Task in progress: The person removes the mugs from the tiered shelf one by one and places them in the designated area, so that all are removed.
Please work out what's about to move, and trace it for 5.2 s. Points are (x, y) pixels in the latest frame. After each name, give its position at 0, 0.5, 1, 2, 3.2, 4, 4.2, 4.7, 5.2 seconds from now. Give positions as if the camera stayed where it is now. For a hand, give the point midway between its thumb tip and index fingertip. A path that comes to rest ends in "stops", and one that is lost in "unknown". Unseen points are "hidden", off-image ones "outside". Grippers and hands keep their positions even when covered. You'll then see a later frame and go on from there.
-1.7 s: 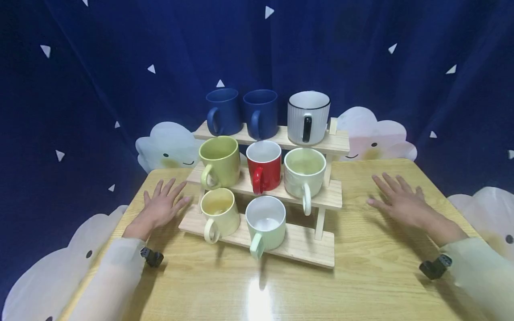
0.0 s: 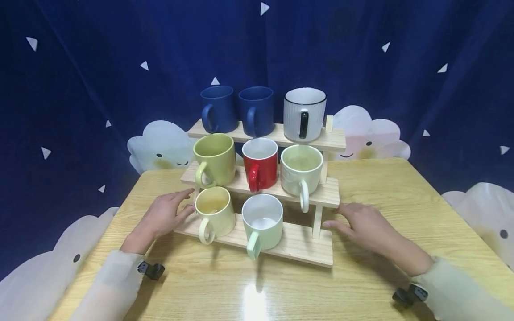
wooden tiered shelf: (259, 187) (260, 187) (259, 187) (249, 181) (242, 172) stops
left hand: (197, 197) (198, 199) (201, 203) (192, 207) (190, 200) (190, 199) (191, 201) (192, 213) (192, 215)
right hand: (330, 218) (322, 220) (318, 217) (310, 211) (300, 193) (301, 192) (300, 192) (302, 192) (316, 177)

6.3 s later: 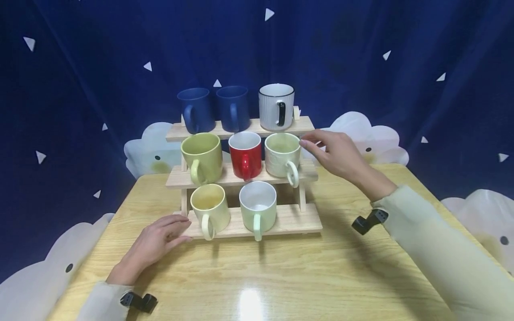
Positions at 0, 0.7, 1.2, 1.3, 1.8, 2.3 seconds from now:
right hand: (303, 141) (288, 116) (283, 112) (283, 111) (288, 110) (299, 109)

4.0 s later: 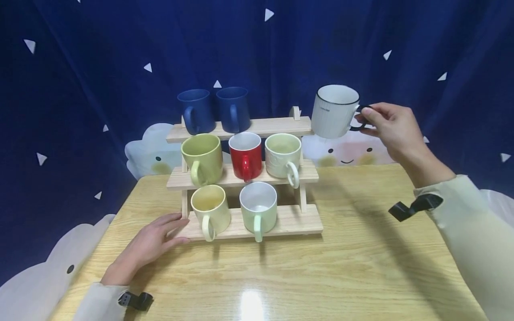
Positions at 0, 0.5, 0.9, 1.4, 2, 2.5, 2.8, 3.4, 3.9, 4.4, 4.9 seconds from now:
white ribbed mug with black handle: hidden (352, 128) (365, 142) (378, 152) (388, 161) (395, 163) (397, 164) (400, 165) stops

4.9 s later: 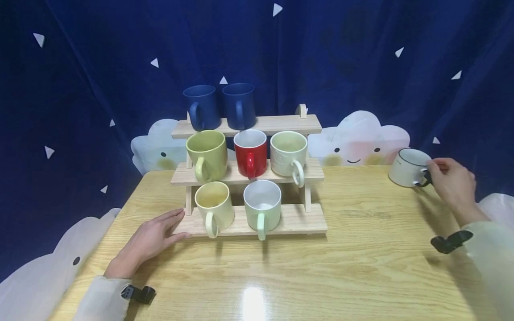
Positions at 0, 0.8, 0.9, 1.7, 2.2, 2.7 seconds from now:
right hand: (434, 162) (383, 151) (376, 149) (317, 128) (273, 124) (253, 120)

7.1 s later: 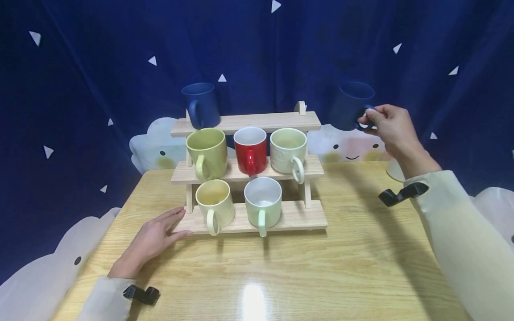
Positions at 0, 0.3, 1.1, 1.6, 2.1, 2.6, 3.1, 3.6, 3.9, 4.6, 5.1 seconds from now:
dark blue mug: hidden (362, 121) (371, 149) (374, 154) (378, 155) (378, 162) (378, 162) (377, 161) (376, 162) (378, 162) (374, 166)

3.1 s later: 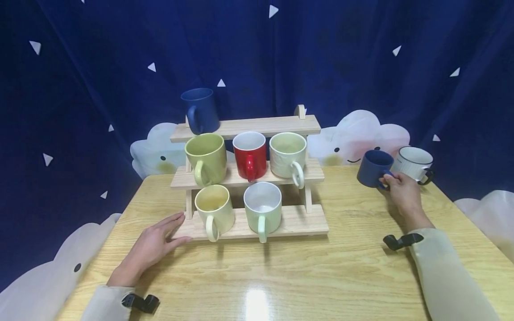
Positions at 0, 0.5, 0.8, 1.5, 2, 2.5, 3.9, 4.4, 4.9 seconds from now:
right hand: (387, 175) (388, 175) (389, 174) (391, 174) (395, 170) (395, 166) (327, 133) (289, 123) (248, 120)

